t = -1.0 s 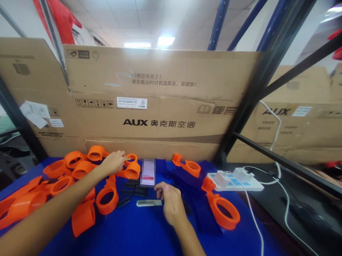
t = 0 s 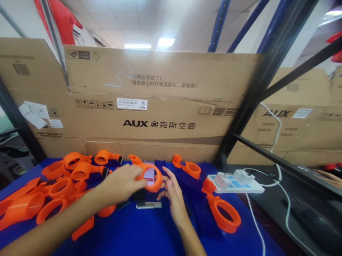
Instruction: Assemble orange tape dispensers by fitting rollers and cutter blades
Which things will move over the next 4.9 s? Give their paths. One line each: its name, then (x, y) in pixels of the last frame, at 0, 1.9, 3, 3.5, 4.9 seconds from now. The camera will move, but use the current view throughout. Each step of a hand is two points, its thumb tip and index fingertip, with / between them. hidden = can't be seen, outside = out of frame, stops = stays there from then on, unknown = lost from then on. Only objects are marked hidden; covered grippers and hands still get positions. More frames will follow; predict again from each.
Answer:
metal cutter blade: hidden (149, 205) (163, 177) (162, 178) (157, 176)
right hand: (167, 179)/(162, 170) (149, 203)/(148, 204) (162, 178)/(164, 174) (162, 179)/(162, 176) (163, 180)/(159, 178)

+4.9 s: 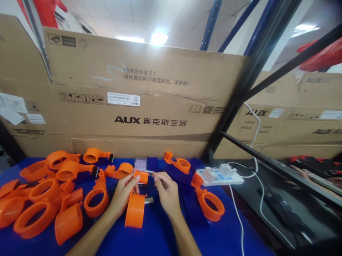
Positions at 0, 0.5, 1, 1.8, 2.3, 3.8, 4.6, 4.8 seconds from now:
orange tape dispenser: (136, 203) (122, 196) (124, 193) (130, 196) (138, 209) stops
metal cutter blade: (149, 173) (131, 164) (129, 163) (133, 164) (144, 173) (134, 171) stops
black plastic blade holder: hidden hidden (138, 191) (149, 174) (144, 177) (135, 174) stops
left hand: (139, 175)/(138, 187) (127, 166)/(128, 177) (127, 167)/(124, 177) (132, 170)/(131, 175) (143, 179)/(144, 176) (137, 174)/(134, 179) stops
right hand: (155, 176)/(151, 174) (148, 181)/(143, 174) (136, 199)/(132, 193) (153, 179)/(151, 175) (150, 180)/(148, 177) (158, 184)/(154, 178) (160, 184)/(159, 178) (162, 180)/(159, 175)

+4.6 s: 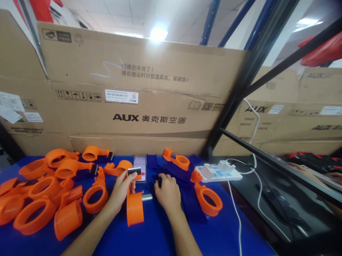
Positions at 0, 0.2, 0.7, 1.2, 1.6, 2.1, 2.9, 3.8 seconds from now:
translucent blue plastic guard: (159, 181) (160, 179) (156, 176) (155, 177) (149, 177) (148, 180) (146, 180) (142, 179)
left hand: (137, 172)/(135, 177) (137, 173)/(135, 178) (140, 175)/(139, 180) (140, 174)/(139, 179) (138, 174)/(137, 179) (140, 175)/(138, 180) (140, 178)/(139, 179) (137, 177)/(135, 180)
right hand: (159, 181)/(158, 175) (161, 177)/(158, 172) (153, 171)/(152, 172) (150, 174)/(149, 169) (148, 178)/(145, 172) (149, 182)/(150, 186) (149, 184)/(149, 184) (146, 181)/(141, 178)

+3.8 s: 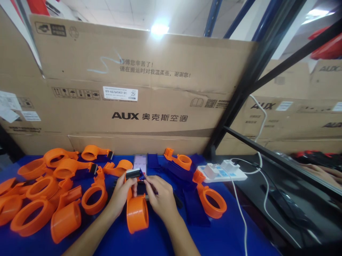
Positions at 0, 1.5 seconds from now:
left hand: (137, 178)/(135, 181) (136, 177)/(136, 189)

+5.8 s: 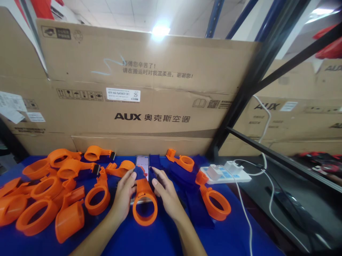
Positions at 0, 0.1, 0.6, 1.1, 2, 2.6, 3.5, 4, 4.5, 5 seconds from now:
orange tape dispenser: (144, 203) (145, 203) (148, 202) (138, 178) (148, 185) (141, 184) (67, 146) (79, 151) (88, 153) hidden
black plastic blade holder: hidden hidden hidden hidden (141, 167) (148, 159) (90, 150) (98, 163) (106, 163) hidden
translucent blue plastic guard: (142, 173) (142, 173) (142, 174) (151, 185) (147, 177) (151, 171) (78, 155) (87, 171) (96, 168) hidden
left hand: (136, 172)/(139, 169) (137, 173)/(138, 166) (138, 175)/(136, 165) (136, 179)/(133, 165) (146, 190)/(140, 165) (148, 191)/(137, 161) (71, 144)/(66, 135) (83, 151)/(80, 141) (91, 152)/(90, 143) (127, 168)/(136, 157)

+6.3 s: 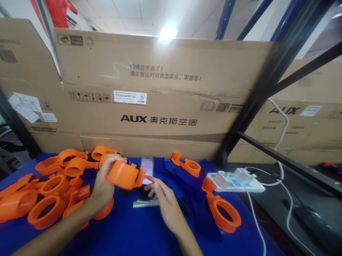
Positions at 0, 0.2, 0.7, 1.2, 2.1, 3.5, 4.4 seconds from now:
orange tape dispenser: (126, 176) (141, 212) (153, 203) (137, 179) (136, 181) (137, 198) (139, 207)
metal cutter blade: hidden hidden hidden hidden (146, 204) (161, 174) (159, 172)
left hand: (120, 169)/(124, 160) (139, 217)/(148, 209) (142, 185)/(147, 171) (137, 171)/(139, 168) (137, 174)/(139, 170) (138, 177)/(138, 174) (141, 180)/(140, 185)
right hand: (153, 183)/(146, 179) (152, 182)/(146, 178) (161, 176)/(159, 170) (152, 193)/(150, 193) (152, 201)/(149, 202) (158, 174)/(158, 173) (158, 175)/(156, 171)

